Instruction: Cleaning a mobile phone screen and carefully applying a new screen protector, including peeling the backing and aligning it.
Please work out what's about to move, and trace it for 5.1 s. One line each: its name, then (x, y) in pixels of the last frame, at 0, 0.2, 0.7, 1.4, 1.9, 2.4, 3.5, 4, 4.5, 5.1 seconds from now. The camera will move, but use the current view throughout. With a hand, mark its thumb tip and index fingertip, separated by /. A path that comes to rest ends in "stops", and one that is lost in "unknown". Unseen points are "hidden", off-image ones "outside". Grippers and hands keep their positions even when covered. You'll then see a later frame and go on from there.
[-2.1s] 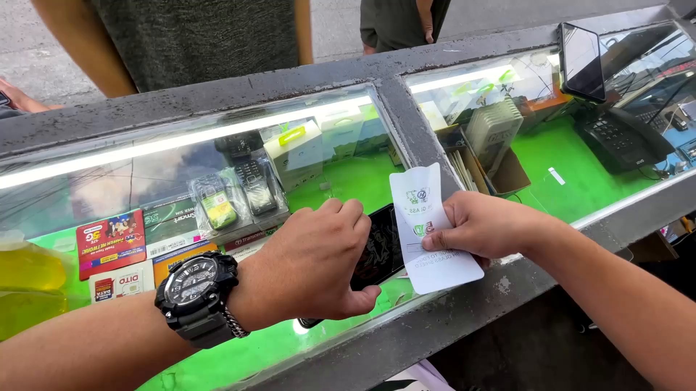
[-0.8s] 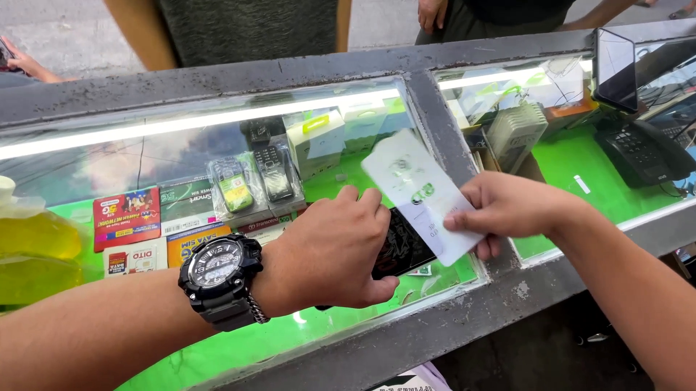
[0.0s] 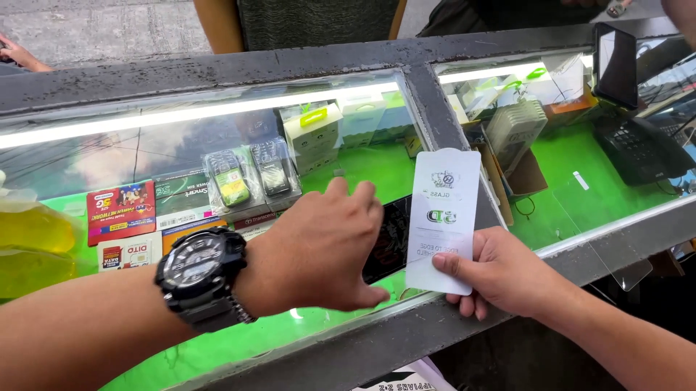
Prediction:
black smartphone: (389, 241) (390, 245) (385, 234) (377, 234) (378, 239) (374, 237) (379, 242) (375, 241) (372, 233) (373, 226)
white 5D screen protector sheet: (443, 222) (452, 216) (454, 205) (444, 201) (439, 198) (437, 198) (410, 198) (427, 200) (447, 242) (434, 231)
cracked clear screen protector: (389, 241) (390, 245) (385, 234) (377, 234) (378, 239) (374, 237) (379, 242) (375, 241) (372, 233) (373, 226)
left hand: (388, 299)/(361, 233) (364, 302)/(346, 256) (349, 293)/(321, 233) (339, 289)/(310, 234) (330, 285)/(333, 202) (333, 285)/(307, 237) (330, 284)/(318, 221) (332, 286)/(306, 235) (342, 290)/(313, 226) (356, 294)/(317, 232)
right hand: (433, 259)/(446, 289) (447, 256)/(458, 282) (473, 211)/(472, 221) (462, 202)/(464, 211) (459, 201)/(469, 209) (455, 199)/(455, 207) (425, 194)/(425, 205) (446, 199)/(447, 207) (458, 244)/(461, 260) (444, 237)/(443, 250)

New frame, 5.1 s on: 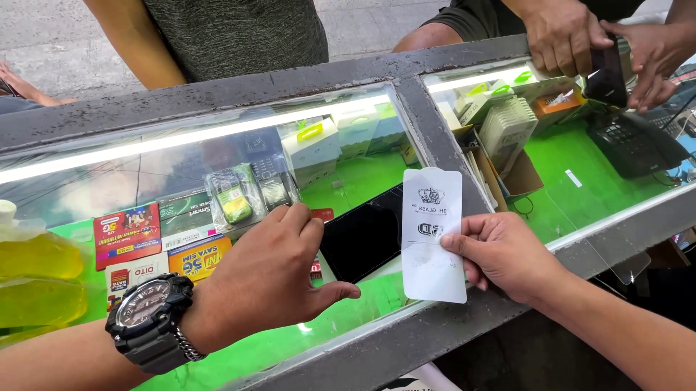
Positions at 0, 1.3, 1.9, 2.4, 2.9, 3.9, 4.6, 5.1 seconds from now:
black smartphone: (372, 234) (379, 250) stops
white 5D screen protector sheet: (433, 235) (416, 200) (407, 202) (413, 203) (410, 201) (397, 199) (386, 199) (443, 205)
cracked clear screen protector: (372, 234) (379, 250) stops
left hand: (360, 300)/(319, 242) (333, 292)/(318, 236) stops
right hand: (442, 240)/(443, 252) (427, 203)/(428, 211) (417, 204)/(415, 211) (422, 202)/(431, 219) (419, 199)/(418, 210) (407, 193)/(404, 201) (396, 192)/(392, 200) (452, 202)/(459, 218)

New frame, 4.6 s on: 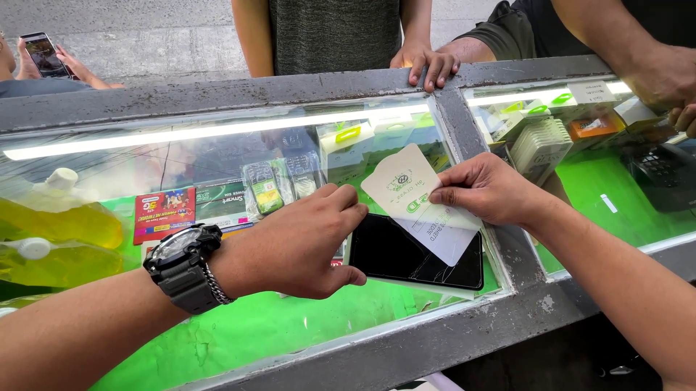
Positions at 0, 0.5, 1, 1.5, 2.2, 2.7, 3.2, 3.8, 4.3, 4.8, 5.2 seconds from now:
black smartphone: (413, 253) (410, 250) (404, 238) (405, 231) (407, 237) (407, 238) (404, 239) (401, 239) stops
white 5D screen protector sheet: (421, 203) (477, 215) (468, 255) (462, 251) (473, 230) (463, 236) (460, 241) (455, 239) (450, 242) (448, 247) (448, 248)
cracked clear screen protector: (413, 253) (410, 250) (404, 238) (405, 231) (407, 237) (407, 238) (404, 239) (401, 239) stops
left hand: (365, 286)/(351, 235) (366, 284)/(347, 233) (389, 302)/(347, 247) (394, 299)/(348, 252) (389, 294)/(350, 249) (389, 296)/(352, 248) (391, 298)/(351, 247) (392, 301)/(351, 249) stops
right hand: (432, 198)/(427, 204) (486, 213)/(492, 229) (477, 253)/(483, 272) (462, 255)/(459, 262) (477, 235)/(466, 233) (466, 242)/(460, 249) (455, 258)/(453, 250) (447, 262)/(441, 247) (442, 264)/(437, 245) (435, 268)/(431, 259) (443, 273)/(432, 258)

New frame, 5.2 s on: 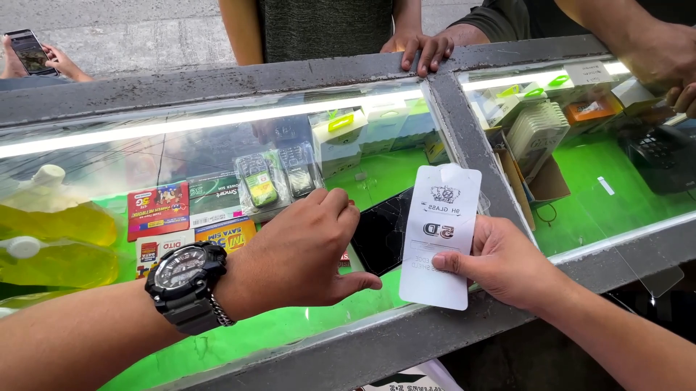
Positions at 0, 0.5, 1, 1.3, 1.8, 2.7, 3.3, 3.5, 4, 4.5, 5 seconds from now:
black smartphone: (387, 231) (387, 231) (384, 230) (383, 232) (380, 231) (381, 230) (382, 229) (379, 228) (376, 229) (378, 227) (378, 220)
white 5D screen protector sheet: (439, 236) (435, 239) (430, 241) (429, 241) (422, 246) (419, 245) (415, 245) (414, 245) (412, 243) (415, 244) (408, 248)
cracked clear screen protector: (387, 231) (387, 231) (459, 179) (459, 177) (457, 178) (459, 179) (460, 178) (458, 177) (455, 175) (448, 177) (438, 173)
left hand: (380, 293)/(344, 236) (371, 286)/(341, 243) (371, 287)/(341, 242) (370, 288)/(344, 234) (370, 289)/(345, 234) (363, 271)/(338, 239) (363, 269)/(339, 238) (363, 269)/(337, 240) (365, 269)/(337, 241) (353, 253)/(334, 247) (354, 252)/(335, 245)
right hand: (434, 261)/(424, 246) (428, 263)/(420, 252) (420, 265)/(414, 257) (419, 265)/(411, 252) (411, 268)/(407, 261) (408, 268)/(400, 256) (404, 266)/(397, 251) (402, 266)/(395, 253) (402, 264)/(391, 260) (418, 262)/(434, 299) (409, 265)/(425, 295)

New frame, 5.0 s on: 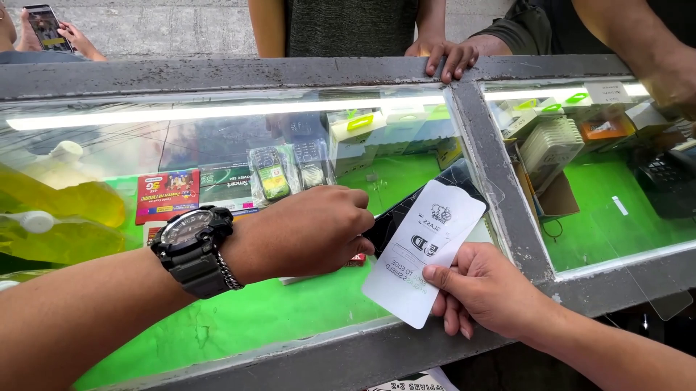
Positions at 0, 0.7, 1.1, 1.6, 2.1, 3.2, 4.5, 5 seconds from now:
black smartphone: (397, 222) (439, 208) stops
white 5D screen protector sheet: (423, 252) (420, 247) (416, 247) (411, 250) (414, 251) (407, 250) hidden hidden
cracked clear screen protector: (462, 179) (466, 175) (465, 171) (464, 180) (457, 179) (464, 180) outside outside
right hand: (423, 269)/(437, 299) (423, 266)/(448, 304) (424, 266)/(450, 305) (416, 275)/(445, 307) (423, 279)/(457, 305) (411, 276)/(442, 310) unknown

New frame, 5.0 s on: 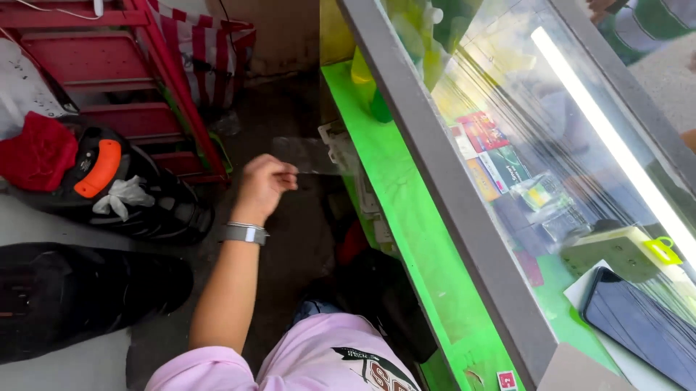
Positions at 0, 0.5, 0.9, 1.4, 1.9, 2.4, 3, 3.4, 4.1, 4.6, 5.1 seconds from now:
black smartphone: (644, 329) (644, 329) (644, 329) (679, 361) (645, 354) (635, 366) (633, 343) (644, 338) outside (695, 308) (695, 308)
small red pull-tab sticker: (507, 380) (507, 380) (507, 380) (507, 380) (507, 380) (507, 380) (507, 380) (507, 380) hidden hidden (620, 264)
left hand: (285, 166)/(281, 169) (364, 156)/(360, 152) (421, 295)/(456, 264) (631, 388)/(630, 316) (595, 339)/(628, 315) (576, 353)/(605, 319) (538, 296)/(584, 270) (544, 302)/(601, 274) (551, 304)/(615, 280) (570, 299)/(612, 267) (663, 255)/(650, 261)

